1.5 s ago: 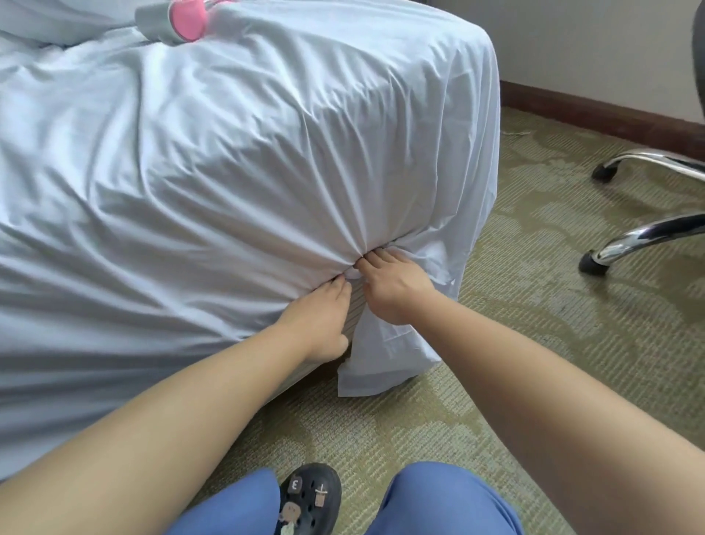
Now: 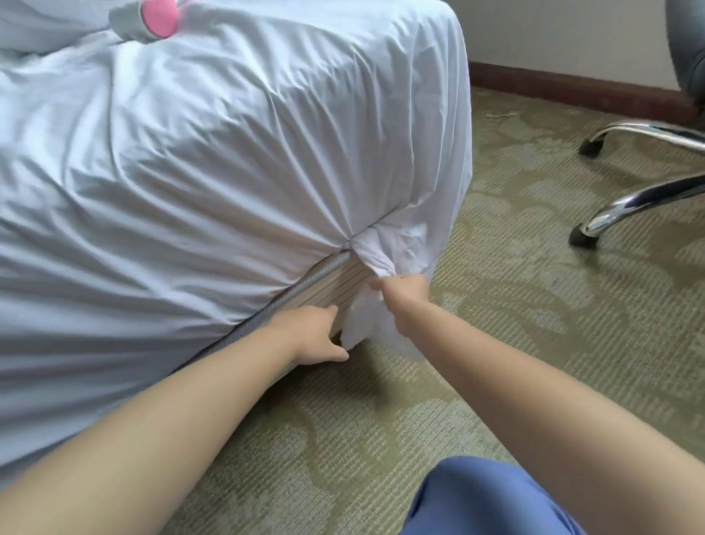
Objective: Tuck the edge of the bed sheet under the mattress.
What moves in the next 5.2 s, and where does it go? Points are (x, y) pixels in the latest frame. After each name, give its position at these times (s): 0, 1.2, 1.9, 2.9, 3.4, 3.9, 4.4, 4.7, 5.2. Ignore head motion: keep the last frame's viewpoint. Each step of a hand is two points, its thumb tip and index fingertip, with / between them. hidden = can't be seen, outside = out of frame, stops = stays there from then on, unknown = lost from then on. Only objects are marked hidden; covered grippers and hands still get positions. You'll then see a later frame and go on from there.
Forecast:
white bed sheet: (220, 165) (178, 175) (193, 173) (180, 185) (206, 185) (206, 173) (226, 187) (67, 133) (67, 133)
left hand: (348, 351)/(335, 310) (239, 327)/(254, 319) (278, 344)/(284, 294) (286, 365)/(292, 297) (313, 337)/(293, 276) (333, 299)/(330, 246) (352, 292)/(348, 232) (360, 252)/(366, 239) outside
right hand: (373, 283)/(382, 286) (334, 265)/(339, 265) (313, 291)/(300, 257) (342, 305)/(298, 267) (320, 290)/(296, 267) (376, 263)/(356, 224) (376, 251)/(364, 216) (409, 252)/(383, 217) outside

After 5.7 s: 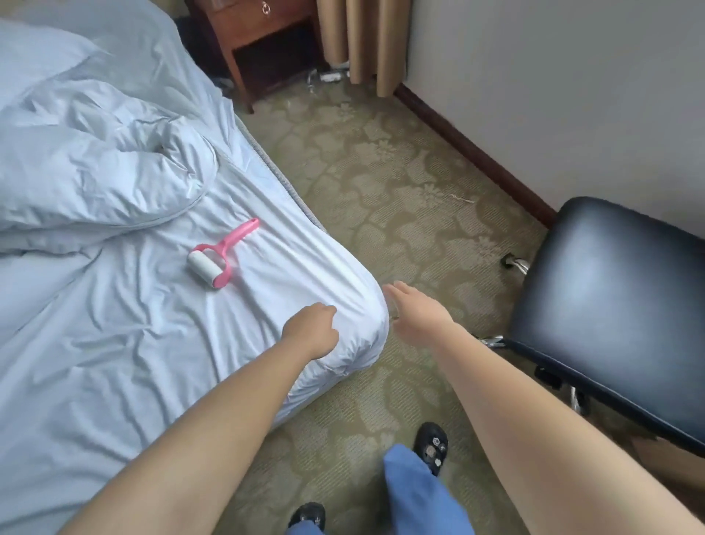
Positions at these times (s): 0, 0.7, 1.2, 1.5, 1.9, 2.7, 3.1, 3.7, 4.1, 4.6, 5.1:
white bed sheet: (143, 303) (143, 303) (143, 303) (143, 303) (143, 303) (202, 307) (167, 304) (177, 301) (171, 302) (166, 309) (176, 302)
left hand: (326, 326)/(329, 312) (309, 221)/(302, 217) (314, 192)/(307, 193) (314, 202)/(306, 202) (332, 220)/(314, 222) (340, 242)/(322, 236) (321, 229)/(306, 231) (350, 248)/(339, 235) (337, 242)/(329, 234) (328, 230)/(320, 234) (331, 231)/(329, 239)
right hand: (394, 315)/(381, 285) (354, 183)/(326, 177) (320, 143)/(295, 148) (310, 156)/(289, 171) (305, 176)/(290, 194) (301, 213)/(291, 217) (295, 207)/(293, 209) (310, 191)/(302, 198) (302, 200)/(288, 198) (292, 207)/(276, 196) (309, 203)/(308, 205)

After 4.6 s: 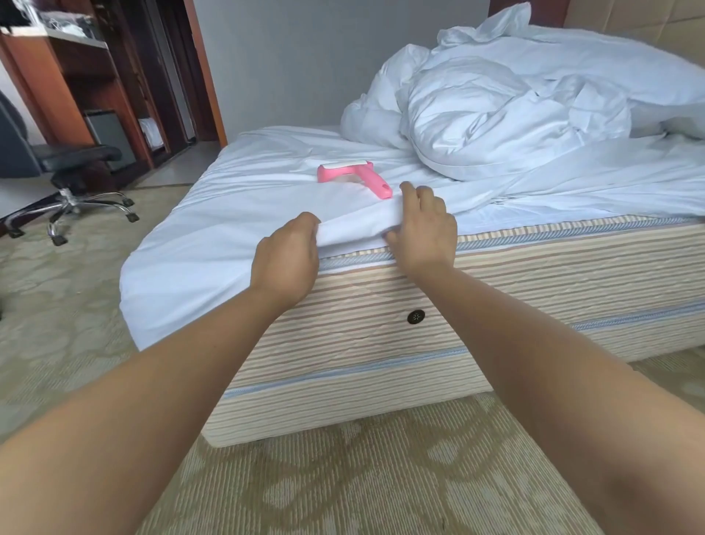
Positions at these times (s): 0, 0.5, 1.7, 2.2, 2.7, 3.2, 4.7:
white bed sheet: (352, 206) (356, 212) (349, 200) (346, 199) (336, 205) (335, 206) (366, 218)
left hand: (302, 226)/(310, 228) (329, 270)/(316, 266) (276, 218)/(287, 200) (239, 263)/(257, 238) (194, 278)/(223, 280) (190, 298)/(181, 302) (285, 278)/(277, 290)
right hand: (397, 226)/(406, 190) (426, 281)/(406, 259) (373, 228)/(378, 212) (340, 226)/(338, 219) (231, 308)/(224, 295) (254, 278)/(246, 271) (354, 267)/(336, 291)

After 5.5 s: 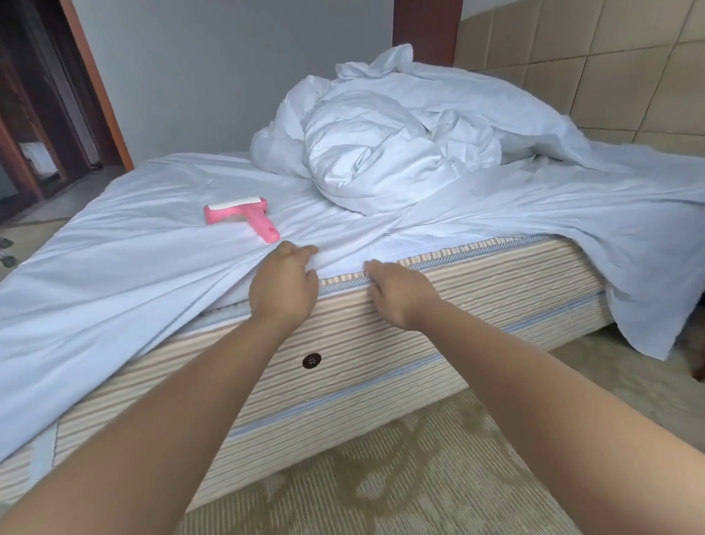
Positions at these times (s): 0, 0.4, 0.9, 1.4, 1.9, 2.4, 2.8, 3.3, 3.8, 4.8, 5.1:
white bed sheet: (319, 229) (339, 227) (365, 220) (376, 220) (416, 227) (412, 251) (418, 246) (389, 255) (385, 265) (352, 275) (322, 292)
left hand: (304, 267)/(310, 244) (327, 252)/(325, 246) (312, 246)/(317, 228) (324, 246)/(330, 239) (379, 259)/(373, 255) (394, 319)/(389, 321) (384, 307)/(374, 313) (292, 342)/(301, 336) (337, 354)/(324, 371) (265, 441)/(257, 430) (275, 431)/(266, 428)
right hand: (371, 280)/(366, 262) (374, 279)/(365, 258) (433, 237)/(423, 228) (437, 233)/(426, 222) (468, 262)/(477, 265) (448, 311)/(431, 309) (419, 318)/(398, 295) (418, 332)/(424, 339) (356, 358)/(343, 330) (330, 410)/(326, 402) (300, 411)/(295, 394)

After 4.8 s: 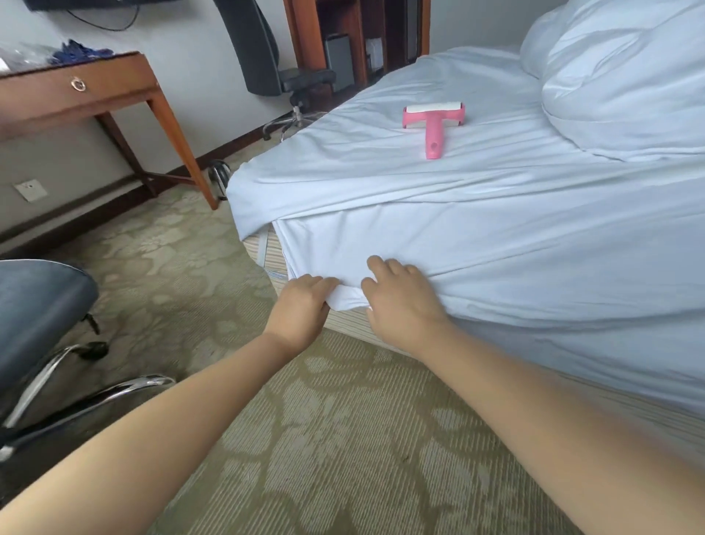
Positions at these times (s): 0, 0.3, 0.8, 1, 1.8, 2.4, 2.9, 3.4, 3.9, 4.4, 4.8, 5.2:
white bed sheet: (474, 210) (443, 217) (397, 224) (377, 233) (359, 230) (350, 221) (364, 233) (379, 236) (377, 242) (376, 245) (375, 245) (384, 245)
left hand: (322, 296)/(332, 292) (347, 302)/(351, 299) (329, 271)/(324, 246) (302, 260)/(311, 250) (284, 287)/(294, 278) (241, 248)/(255, 247) (298, 339)/(305, 329) (329, 355)/(334, 350) (288, 289)/(280, 287) (305, 295)/(302, 294) (312, 304)/(296, 307) (319, 331)/(315, 336)
right hand: (384, 314)/(383, 305) (372, 302)/(380, 291) (355, 300)/(362, 294) (336, 283)/(354, 281) (343, 289)/(331, 278) (336, 281)/(323, 264) (358, 344)/(343, 330) (368, 336)/(373, 333) (381, 357)/(387, 356) (352, 334)/(344, 295) (345, 339)/(347, 314) (345, 332)/(342, 325)

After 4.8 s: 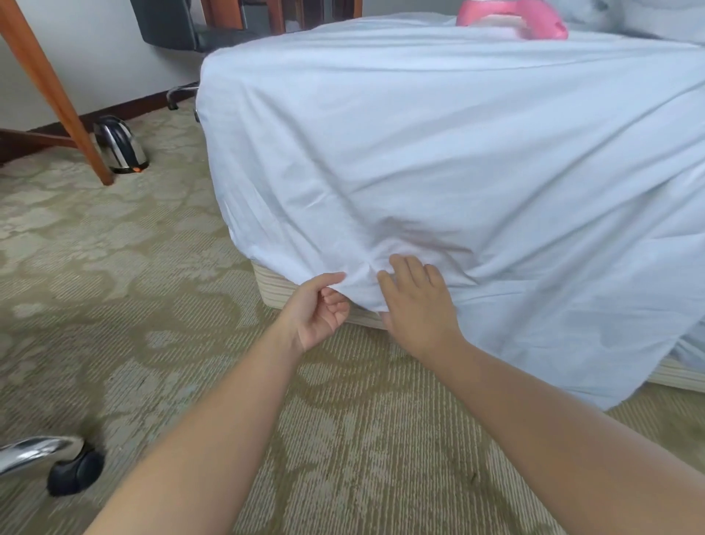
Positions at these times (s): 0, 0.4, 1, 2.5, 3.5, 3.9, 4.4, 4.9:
white bed sheet: (452, 182) (447, 188) (449, 180) (450, 185) (420, 194) (436, 185) (441, 181) (430, 180)
left hand: (345, 280)/(329, 284) (344, 322)/(337, 331) (346, 338)/(345, 331) (322, 302)/(302, 295) (369, 276)/(370, 259) (347, 298)/(370, 255) (337, 307)/(351, 259) (362, 294)/(355, 253)
right hand: (395, 327)/(397, 291) (394, 318)/(383, 309) (410, 328)/(377, 295) (426, 321)/(420, 308) (416, 284)/(413, 263) (416, 302)/(404, 257) (422, 316)/(405, 279) (396, 286)/(398, 249)

